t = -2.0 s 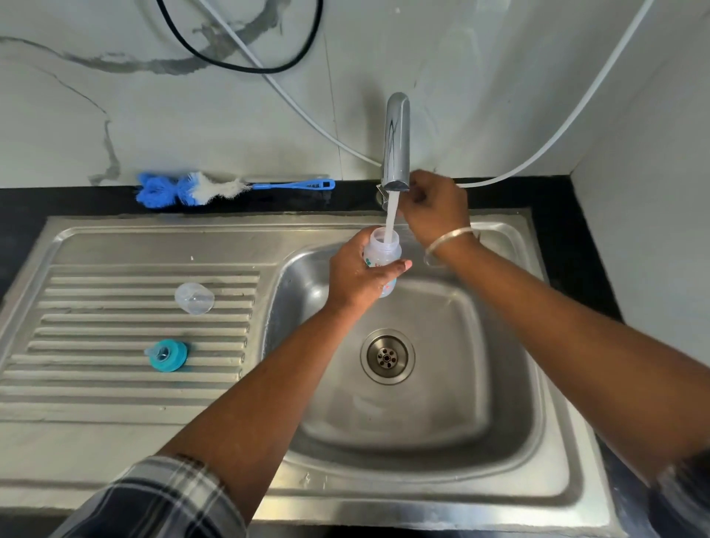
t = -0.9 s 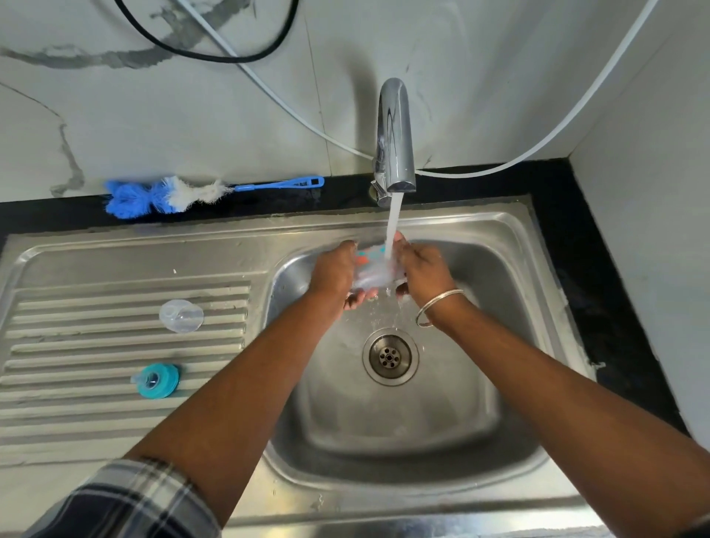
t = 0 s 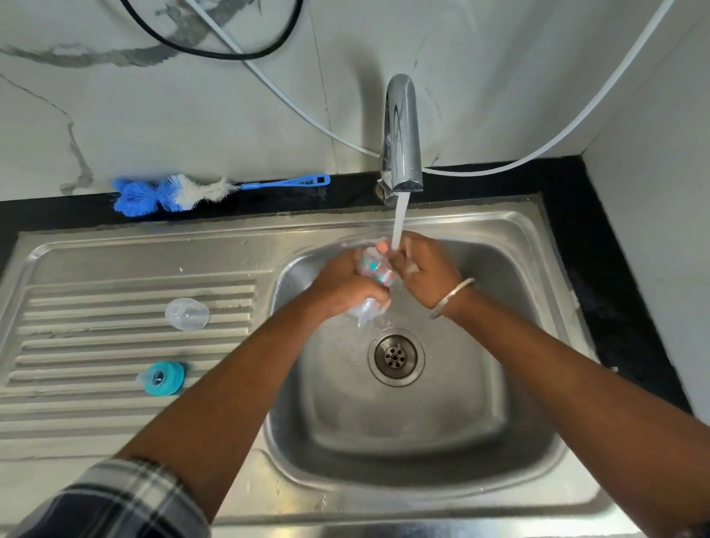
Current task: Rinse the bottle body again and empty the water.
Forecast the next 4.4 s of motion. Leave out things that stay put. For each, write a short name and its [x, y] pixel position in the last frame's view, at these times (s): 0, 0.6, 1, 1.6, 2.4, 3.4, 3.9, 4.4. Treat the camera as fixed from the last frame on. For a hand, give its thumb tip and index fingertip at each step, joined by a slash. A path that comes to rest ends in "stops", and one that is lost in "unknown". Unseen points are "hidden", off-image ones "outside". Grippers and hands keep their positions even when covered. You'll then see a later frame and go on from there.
clear plastic baby bottle: [372, 284] [380, 266] [384, 259] [386, 264] [405, 259] [380, 312] [386, 281] [393, 277]
left hand: [395, 298]/[391, 271] [404, 297]/[399, 260] [403, 269]/[398, 247] [399, 282]/[395, 258] [412, 242]/[402, 245] [401, 324]/[394, 305] [404, 309]/[384, 266] [377, 292]/[396, 255]
right hand: [382, 248]/[384, 262] [380, 289]/[374, 282] [383, 269]/[374, 263] [372, 249]/[378, 270] [403, 258]/[389, 273] [372, 270]/[386, 278] [398, 222]/[402, 230] [396, 172]/[402, 185]

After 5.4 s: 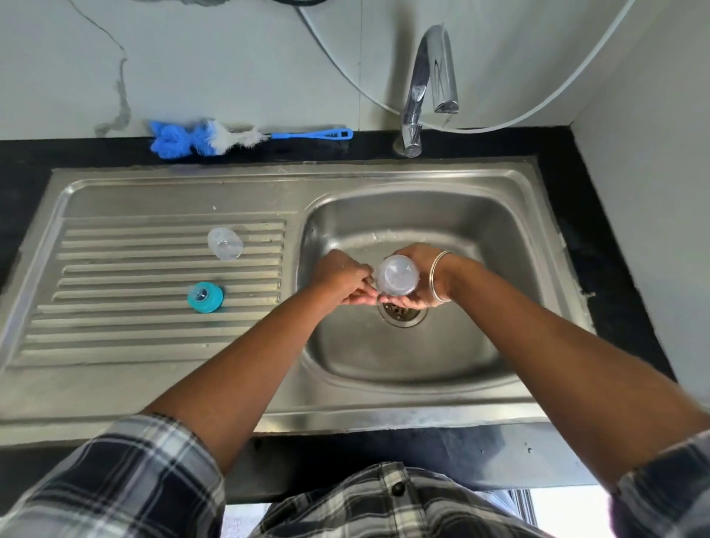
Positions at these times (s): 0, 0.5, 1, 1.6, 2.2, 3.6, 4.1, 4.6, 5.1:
clear plastic baby bottle: [396, 276] [393, 290] [397, 254] [390, 243] [393, 265] [181, 234] [86, 239] [78, 253] [74, 256]
left hand: [365, 272]/[368, 280] [353, 287]/[350, 295] [352, 268]/[340, 249] [346, 270]/[340, 254] [345, 288]/[348, 268] [210, 283]/[174, 233] [86, 276]/[77, 247] [82, 286]/[76, 250] [76, 289]/[70, 251]
right hand: [384, 263]/[382, 283] [386, 295]/[392, 269] [385, 271]/[405, 248] [375, 262]/[394, 243] [386, 272]/[399, 255] [201, 283]/[192, 242] [83, 273]/[95, 239] [72, 283]/[87, 251] [67, 288]/[86, 253]

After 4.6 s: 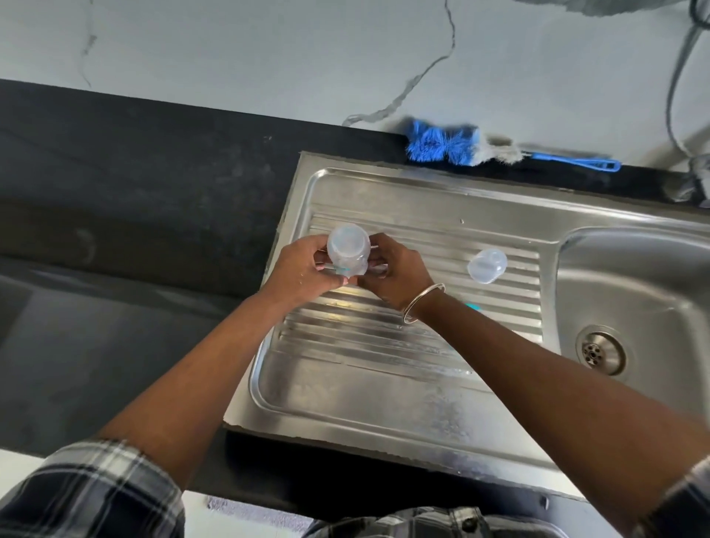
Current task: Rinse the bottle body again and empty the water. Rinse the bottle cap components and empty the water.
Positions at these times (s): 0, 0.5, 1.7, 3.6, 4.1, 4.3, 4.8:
clear plastic baby bottle: [348, 249] [346, 251] [345, 269] stops
teal bottle ring with nipple: [473, 307] [473, 307] hidden [692, 266] outside outside outside
left hand: [350, 284]/[340, 244] [346, 287]/[338, 245] [335, 310]/[321, 269] outside outside outside outside
right hand: [350, 281]/[360, 249] [344, 285]/[356, 250] [378, 284]/[395, 262] outside unknown

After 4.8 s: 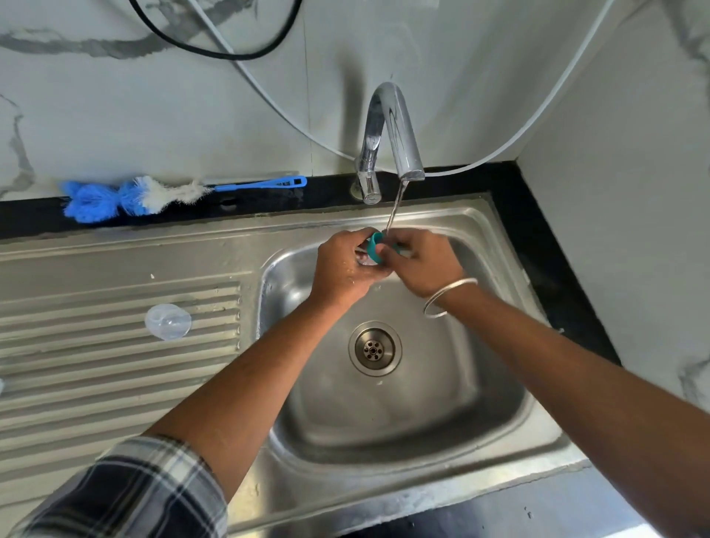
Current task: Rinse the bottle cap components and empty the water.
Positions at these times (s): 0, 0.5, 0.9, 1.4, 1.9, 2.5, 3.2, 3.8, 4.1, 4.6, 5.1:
teal bottle ring with nipple: [377, 247] [389, 237] [398, 240] [397, 249] [390, 248] [386, 247] [378, 239] [386, 246] [389, 247] [384, 244] [380, 254]
left hand: [399, 265]/[386, 246] [380, 224]/[381, 229] [387, 211]/[388, 227] [398, 231]/[393, 229] [378, 230]/[381, 245] [377, 230]/[377, 230] [376, 219]/[384, 229] [383, 233]/[386, 235] [401, 267]/[387, 233] [399, 260]/[381, 231] [394, 267]/[382, 240]
right hand: [381, 240]/[381, 240] [392, 215]/[378, 231] [408, 218]/[393, 237] [401, 228]/[386, 247] [394, 226]/[388, 254] [392, 223]/[380, 245] [379, 224]/[374, 238] [390, 253]/[391, 247] [399, 260]/[390, 245] [410, 266]/[391, 248] [394, 274]/[373, 255]

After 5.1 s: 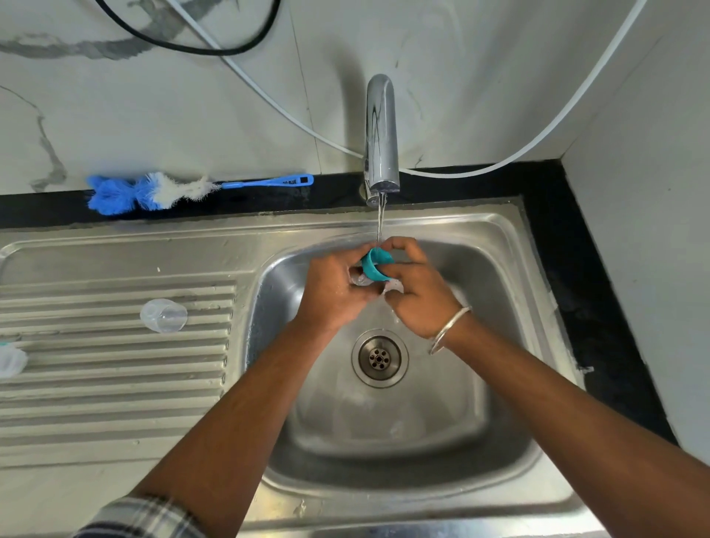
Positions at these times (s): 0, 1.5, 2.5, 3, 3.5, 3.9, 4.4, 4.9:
teal bottle ring with nipple: [376, 265] [367, 244] [365, 250] [379, 259] [366, 327] [359, 346] [352, 328] [341, 349]
left hand: [390, 281]/[380, 250] [363, 231]/[382, 246] [390, 250]/[375, 242] [401, 267]/[378, 244] [365, 308]/[369, 321] [350, 340]/[353, 353] [310, 343]/[302, 328] [292, 361]/[294, 344]
right hand: [389, 289]/[368, 266] [371, 225]/[365, 251] [383, 227]/[383, 233] [374, 184]/[375, 195] [370, 313]/[368, 315] [347, 332]/[357, 349] [338, 334]/[354, 314] [322, 339]/[344, 321]

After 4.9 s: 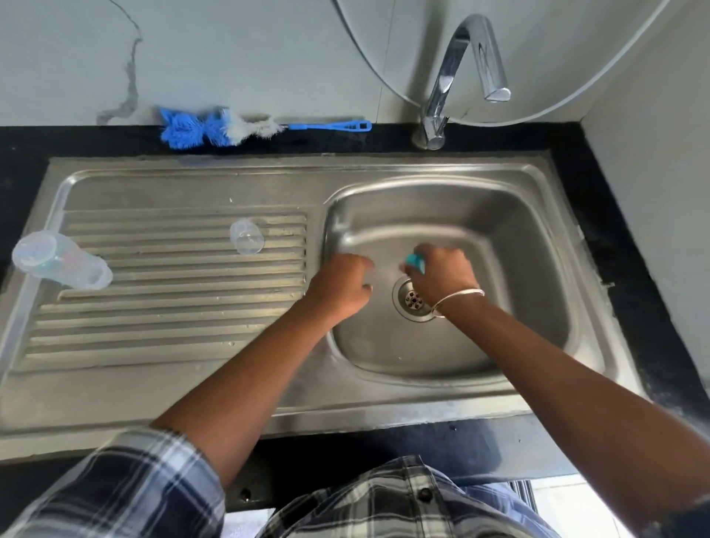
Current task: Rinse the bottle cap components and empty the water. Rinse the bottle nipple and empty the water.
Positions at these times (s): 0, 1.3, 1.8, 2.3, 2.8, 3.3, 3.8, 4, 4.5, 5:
teal bottle ring with nipple: [415, 263] [303, 267] [191, 292] stops
clear plastic bottle cap: [246, 236] [246, 236] [246, 236] [245, 236] [301, 218] [422, 209] [433, 188] [430, 189] [435, 198] [430, 201]
chrome faucet lever: hidden [443, 123] [443, 123] [443, 123] [443, 123] [453, 121] [462, 118] [459, 118] hidden hidden
left hand: [373, 272]/[371, 261] [309, 284]/[291, 249] [191, 315]/[180, 276] [151, 287]/[151, 249] [274, 214]/[276, 199] [446, 202]/[438, 210] [468, 200]/[446, 177] [463, 198]/[444, 175] [455, 207]/[449, 182] [456, 201]/[452, 180]
right hand: [403, 251]/[418, 239] [316, 270]/[309, 256] [195, 305]/[200, 281] [219, 241]/[221, 216] [299, 211]/[307, 215] [447, 208]/[439, 213] [459, 116]/[451, 115] [458, 111]/[451, 115] [448, 180]/[444, 186] [442, 198]/[436, 198]

